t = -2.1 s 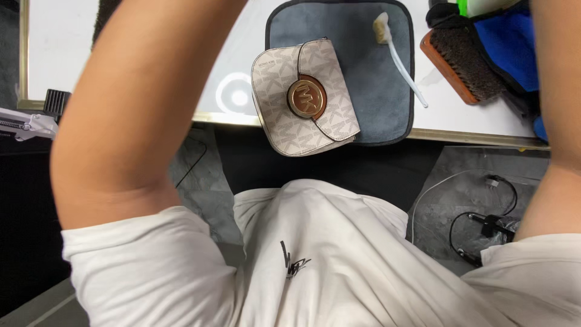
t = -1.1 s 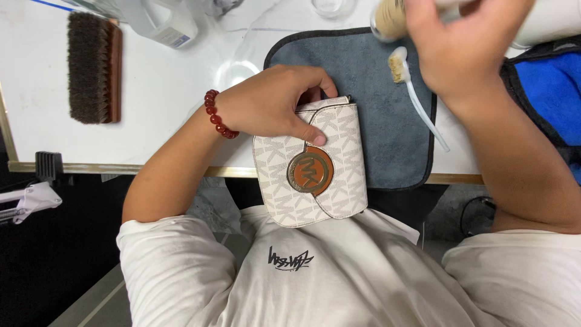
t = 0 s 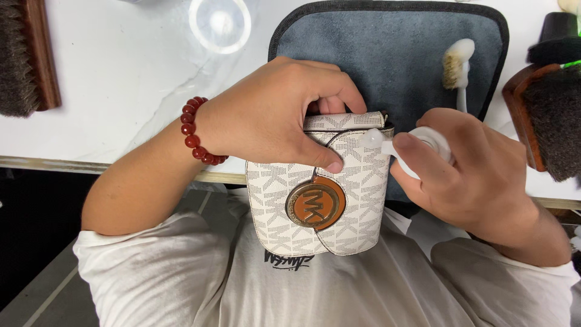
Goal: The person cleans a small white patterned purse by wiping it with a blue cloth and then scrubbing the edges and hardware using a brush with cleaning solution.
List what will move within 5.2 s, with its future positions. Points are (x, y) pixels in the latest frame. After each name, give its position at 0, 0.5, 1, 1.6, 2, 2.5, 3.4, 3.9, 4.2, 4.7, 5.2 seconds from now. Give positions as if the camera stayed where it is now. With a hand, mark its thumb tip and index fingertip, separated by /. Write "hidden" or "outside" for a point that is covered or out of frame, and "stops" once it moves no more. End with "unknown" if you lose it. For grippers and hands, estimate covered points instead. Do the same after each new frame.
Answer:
white patterned MK purse: (318, 186) (316, 177) (319, 171) (319, 174) (324, 173) (325, 173) (328, 168) (329, 168) (329, 170) (327, 165) (335, 174)
small white cleaning brush: (460, 89) (460, 89) (460, 89) (431, 117) (392, 106) (374, 136) (395, 122) (375, 127) (430, 102) (406, 70) (410, 75)
left hand: (335, 169)/(357, 118) (333, 157)/(349, 108) (335, 151)/(343, 106) (326, 151)/(349, 107) (328, 151)/(313, 114) (337, 152)/(316, 106) (335, 147)/(318, 104) (333, 145)/(317, 102) (332, 148)/(351, 90) (269, 77)/(279, 77) (289, 147)/(290, 109)

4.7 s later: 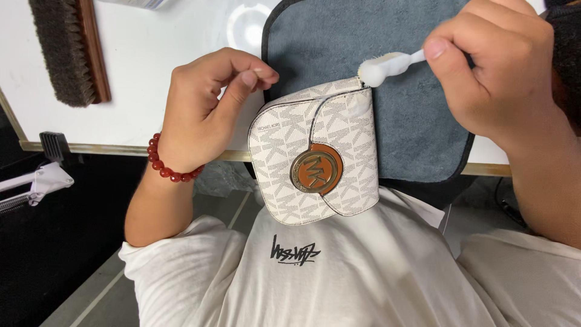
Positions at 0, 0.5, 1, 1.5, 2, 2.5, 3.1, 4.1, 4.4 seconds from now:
white patterned MK purse: (315, 152) (323, 160) (343, 120) (349, 103) (350, 102) (347, 109) (354, 108) (385, 125) (388, 118)
small white cleaning brush: (414, 58) (419, 66) (446, 58) (425, 61) (425, 58) (389, 82) (439, 48) (528, 48) (511, 47)
left hand: (252, 74)/(266, 73) (281, 137)/(283, 103) (315, 57)/(341, 43) (313, 61)/(343, 38) (314, 58)/(339, 39) (312, 64)/(333, 45) (307, 70)/(331, 43) (306, 134)/(343, 58) (308, 135)/(340, 56)
right hand: (433, 44)/(439, 55) (428, 67)/(450, 55) (481, 15)/(514, 36) (432, 54)/(469, 66) (461, 17)/(497, 38) (472, 29)/(490, 55) (462, 27)/(496, 53) outside outside

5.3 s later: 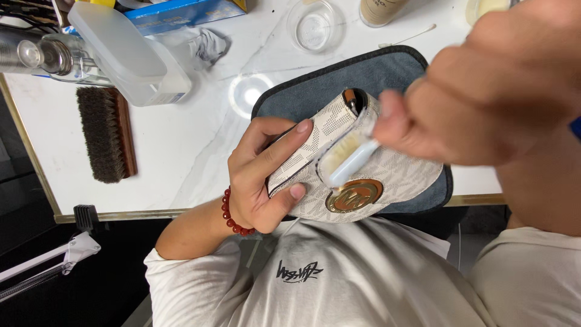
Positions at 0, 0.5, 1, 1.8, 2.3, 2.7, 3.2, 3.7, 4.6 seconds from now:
white patterned MK purse: (350, 156) (337, 158) (335, 161) (347, 161) (348, 160) (354, 163) (356, 167) (344, 158) (339, 146)
small white cleaning brush: (370, 147) (342, 166) (339, 165) (358, 139) (374, 119) (444, 67) (427, 85) (365, 149) (357, 137)
left hand: (298, 187)/(303, 126) (297, 187)/(302, 125) (296, 189)/(298, 127) (295, 184)/(296, 119) (293, 187)/(293, 120) (293, 192)/(297, 125) (293, 196)/(301, 127) (292, 186)/(292, 114) (290, 174)/(282, 104)
right hand: (403, 77)/(449, 83) (382, 104)/(424, 104) (376, 111)/(415, 110) (393, 83)/(413, 80) (405, 67)/(415, 62) (437, 50)/(439, 45) (420, 52)/(438, 52) (372, 112)/(422, 125) (365, 125)/(404, 130)

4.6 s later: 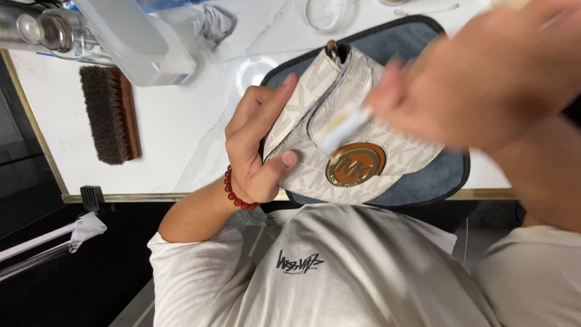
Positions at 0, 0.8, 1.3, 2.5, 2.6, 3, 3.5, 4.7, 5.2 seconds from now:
white patterned MK purse: (343, 129) (333, 135) (317, 102) (309, 109) (311, 116) (306, 130) (304, 132) (308, 123) (332, 138)
small white cleaning brush: (361, 116) (356, 135) (490, 17) (392, 166) (396, 175) (389, 186) (396, 184) (479, 17) (421, 107)
left hand: (292, 156)/(286, 84) (288, 158)/(278, 81) (235, 131)/(216, 58) (255, 140)/(232, 63) (257, 141)/(231, 64) (263, 140)/(232, 75) (277, 141)/(243, 77) (229, 168)/(222, 75) (290, 193)/(303, 134)
right hand: (370, 104)/(411, 109) (386, 106)/(407, 62) (403, 114)/(421, 31) (353, 131)/(364, 102) (349, 139)/(352, 113) (335, 157)/(326, 128) (344, 151)/(330, 118) (469, 17)/outside (438, 78)/(492, 81)

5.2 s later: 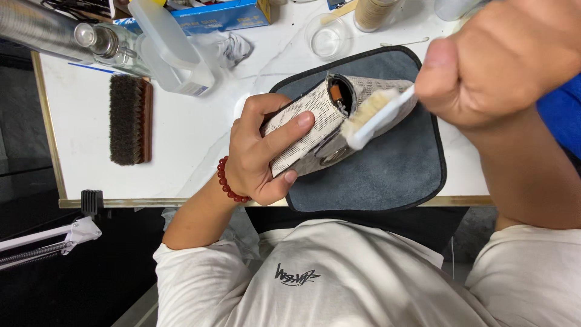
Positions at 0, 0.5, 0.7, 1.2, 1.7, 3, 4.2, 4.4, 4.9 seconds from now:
white patterned MK purse: (331, 123) (331, 117) (334, 114) (327, 109) (328, 106) (342, 132) (336, 146) (332, 150) (325, 151)
small white cleaning brush: (401, 98) (393, 104) (396, 100) (339, 139) (335, 141) (406, 111) (420, 95) (402, 111) (344, 163)
left hand: (294, 174)/(307, 116) (299, 171)/(308, 112) (298, 168)/(303, 107) (296, 164)/(299, 101) (293, 161)/(293, 96) (279, 163)/(300, 124) (265, 157)/(297, 120) (267, 149)/(290, 119) (263, 151)/(289, 119)
right hand: (412, 71)/(453, 77) (388, 102)/(434, 97) (420, 49)/(453, 56) (376, 90)/(403, 95) (357, 93)/(394, 101) (395, 109)/(440, 106) (419, 66)/(451, 84) (423, 47)/(447, 72) (363, 94)/(415, 93)

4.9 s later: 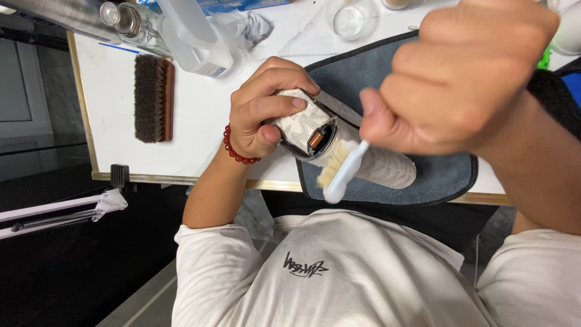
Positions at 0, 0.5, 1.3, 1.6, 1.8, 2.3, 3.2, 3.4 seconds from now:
white patterned MK purse: (338, 141) (343, 139) (347, 143) (353, 151) (352, 149) (357, 148) (334, 133) (347, 139)
small white cleaning brush: (357, 154) (348, 155) (380, 83) (339, 149) (333, 136) (349, 126) (345, 202) (364, 169)
left hand: (272, 138)/(302, 106) (274, 140)/(302, 106) (265, 132)/(292, 107) (269, 134)/(294, 108) (268, 132)/(295, 110) (272, 137)/(298, 112) (290, 149)/(317, 125) (290, 146)/(316, 125)
right hand: (383, 80)/(442, 82) (381, 79)/(438, 84) (378, 32)/(406, 53) (346, 76)/(387, 85) (342, 63)/(380, 77) (358, 62)/(397, 75) (395, 115)/(444, 110) (406, 90)/(456, 89)

